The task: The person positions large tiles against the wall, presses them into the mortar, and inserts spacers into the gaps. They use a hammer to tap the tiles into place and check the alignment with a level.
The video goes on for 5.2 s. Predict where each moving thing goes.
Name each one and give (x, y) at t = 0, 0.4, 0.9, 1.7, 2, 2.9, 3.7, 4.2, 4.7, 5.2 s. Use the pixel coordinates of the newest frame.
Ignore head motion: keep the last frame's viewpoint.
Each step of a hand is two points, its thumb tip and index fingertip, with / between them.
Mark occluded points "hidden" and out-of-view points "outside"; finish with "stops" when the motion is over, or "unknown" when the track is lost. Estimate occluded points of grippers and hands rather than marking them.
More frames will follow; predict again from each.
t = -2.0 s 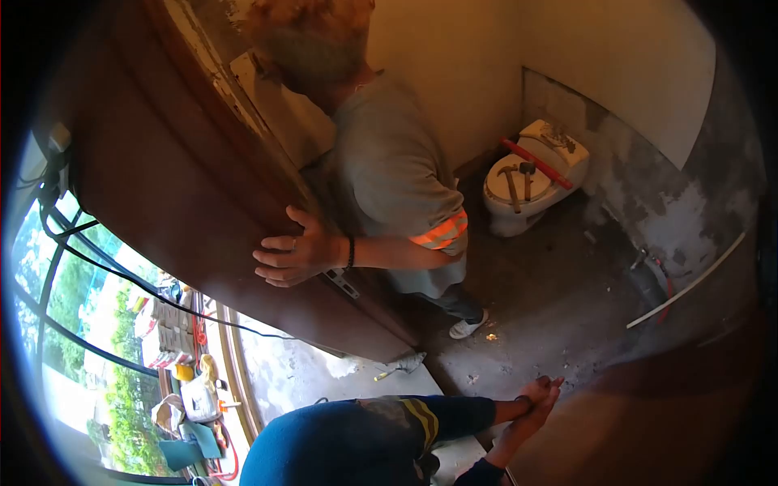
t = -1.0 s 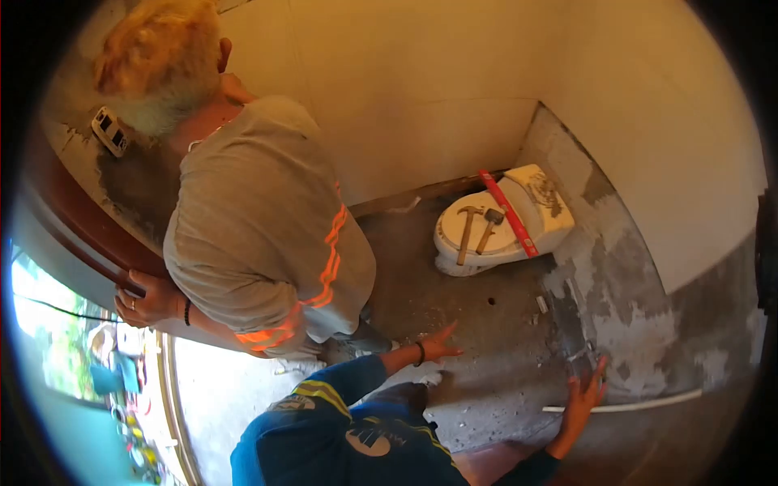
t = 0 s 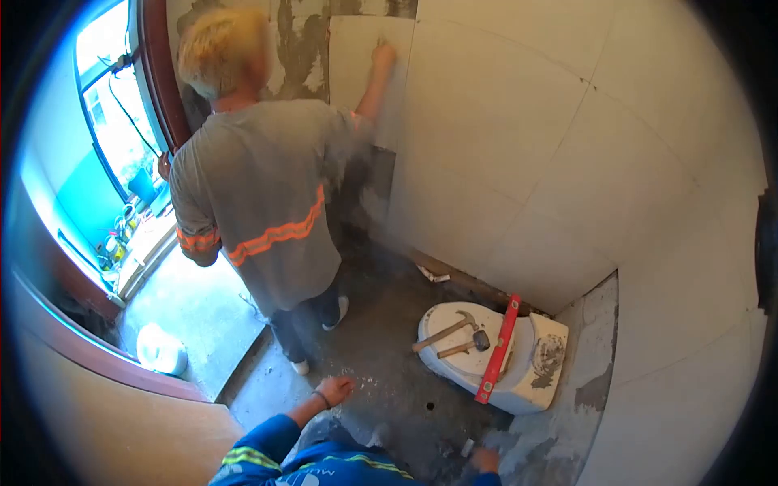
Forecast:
large white wall tile: (368, 79) (368, 79) (368, 79) (368, 79) (368, 79) (378, 70) (381, 64) (380, 65) (365, 72) (372, 78)
left hand: (353, 384)/(354, 382) (298, 431)/(290, 425) (345, 374)/(339, 357) (357, 157)/(355, 154) (347, 125)/(345, 126) (356, 140)/(360, 143) (342, 143)/(340, 143) stops
right hand: (467, 446)/(476, 442) (442, 465)/(440, 467) (431, 464)/(434, 464) (463, 247)/(465, 241) (402, 116)/(405, 100) (375, 88)/(383, 86) (366, 135)/(363, 137) stops

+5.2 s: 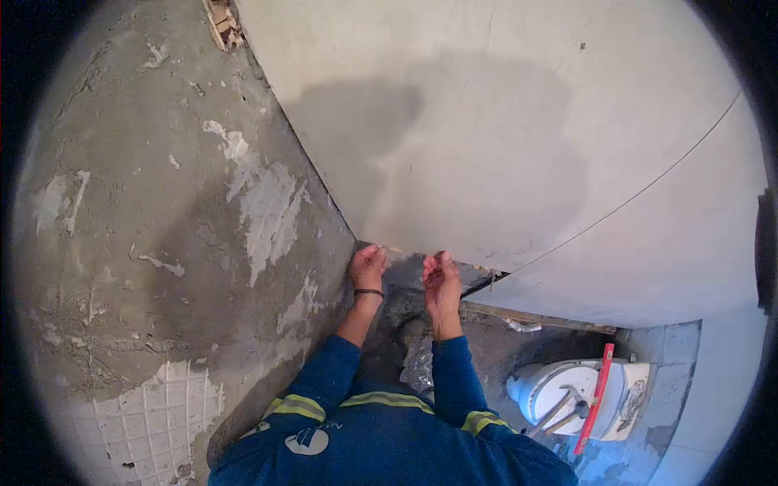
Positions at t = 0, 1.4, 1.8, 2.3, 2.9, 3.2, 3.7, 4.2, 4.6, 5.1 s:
large white wall tile: (450, 128) (468, 68) (474, 78) (462, 77) (452, 136) (450, 142) (470, 69) (486, 79) (473, 82) (501, 156)
left hand: (382, 248)/(376, 243) (384, 244)/(379, 250) (379, 239)/(370, 238) (364, 238)/(372, 233) (381, 247)/(375, 246) (379, 250)/(373, 248) (378, 242)/(374, 243) (379, 241)/(373, 235) unknown
right hand: (448, 252)/(440, 254) (445, 252)/(437, 254) (443, 253)/(437, 255) (437, 249)/(428, 249) (433, 249)/(431, 251) (434, 250)/(431, 253) (431, 250)/(428, 251) (428, 253)/(428, 260) (430, 253)/(424, 261) (427, 289)/(435, 288)

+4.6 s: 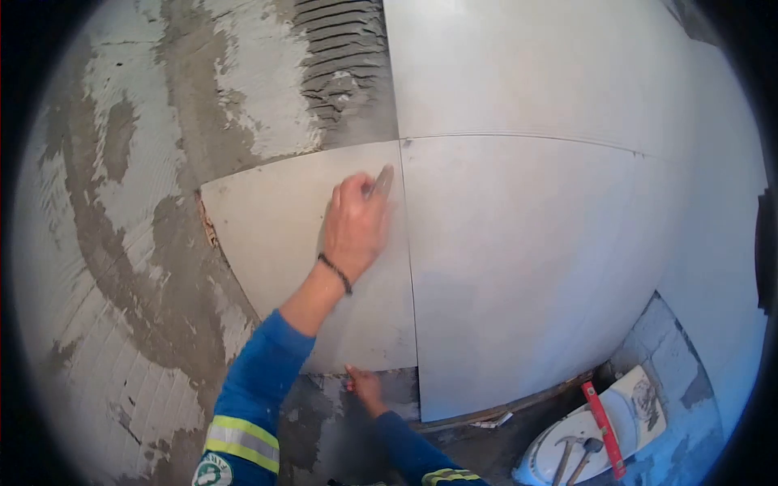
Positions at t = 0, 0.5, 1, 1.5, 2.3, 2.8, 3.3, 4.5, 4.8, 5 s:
large white wall tile: (316, 249) (341, 279) (341, 279) (341, 279) (341, 279) (341, 279) (341, 279) (320, 280) (317, 247) (317, 247)
left hand: (388, 206)/(389, 172) (373, 223)/(368, 193) (395, 423)/(398, 415) (385, 448)/(379, 441) outside (342, 440)/(332, 437) (299, 360)/(302, 360) (306, 377)/(310, 377) (329, 379)/(327, 375) (330, 376)/(331, 373)
right hand: (347, 364)/(349, 374) (361, 396)/(369, 396) (510, 485)/outside (641, 438)/(642, 438) (639, 409)/(641, 410) (569, 431)/(566, 431) (376, 383)/(378, 383) (329, 381)/(331, 384) (338, 375)/(339, 379) (338, 375)/(335, 377)

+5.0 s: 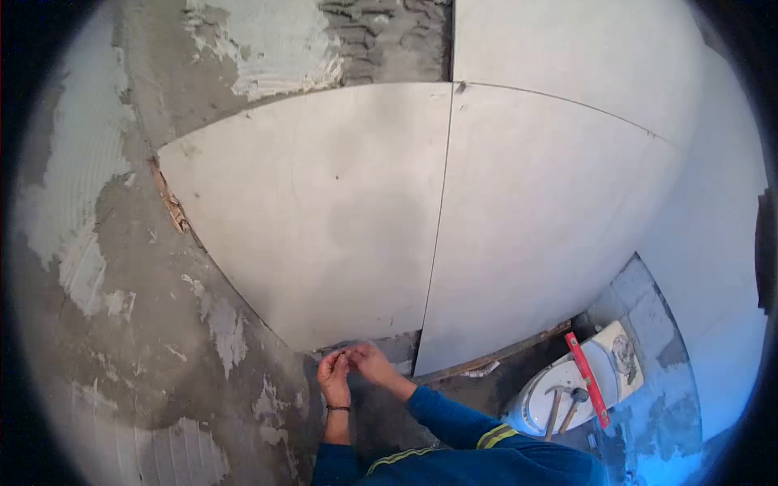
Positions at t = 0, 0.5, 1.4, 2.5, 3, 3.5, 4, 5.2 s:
large white wall tile: (322, 207) (322, 207) (342, 226) (339, 245) (338, 247) (328, 265) (325, 258) (318, 194)
left hand: (340, 353)/(340, 349) (341, 350)/(345, 349) (302, 350)/(302, 350) (300, 348)/(299, 347) (298, 347)/(301, 346) (327, 357)/(335, 362) (321, 351)/(326, 355) (317, 350)/(319, 356)
right hand: (348, 350)/(344, 351) (357, 352)/(351, 341) (345, 358)/(343, 357) (326, 358)/(327, 361) (336, 355)/(336, 355) (347, 342)/(346, 343) stops

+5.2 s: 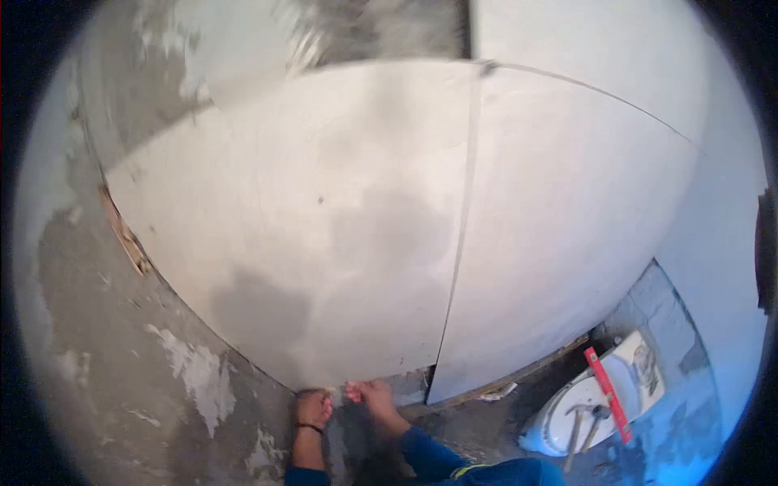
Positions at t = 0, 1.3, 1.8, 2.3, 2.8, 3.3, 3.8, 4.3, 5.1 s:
large white wall tile: (316, 219) (294, 224) (345, 253) (339, 287) (334, 285) (333, 289) (330, 290) (329, 291) (346, 269)

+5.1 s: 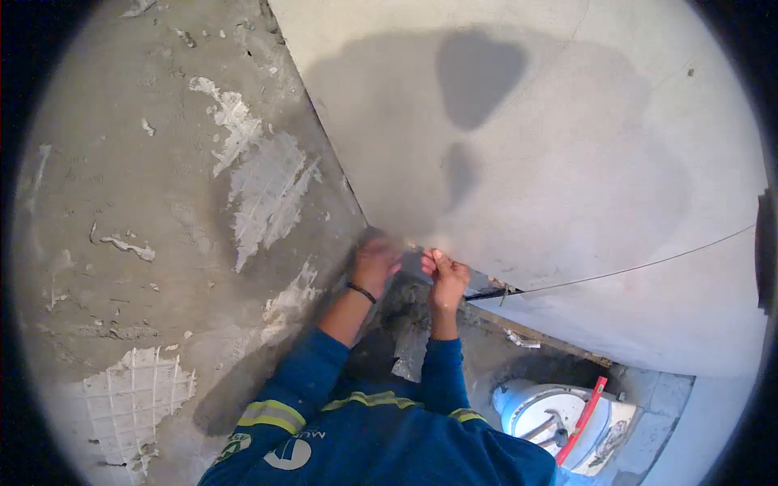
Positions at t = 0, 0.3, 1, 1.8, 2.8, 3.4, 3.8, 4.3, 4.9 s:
large white wall tile: (511, 134) (511, 135) (500, 66) (474, 72) (467, 153) (481, 156) (479, 136) (494, 50) (475, 57)
right hand: (438, 247)/(434, 247) (439, 247)/(434, 247) (440, 254)/(432, 258) (464, 265)/(451, 263) (446, 252)/(441, 251) (447, 253)/(441, 251) (446, 252)/(441, 252) (445, 256)/(437, 256) (453, 257)/(440, 256)

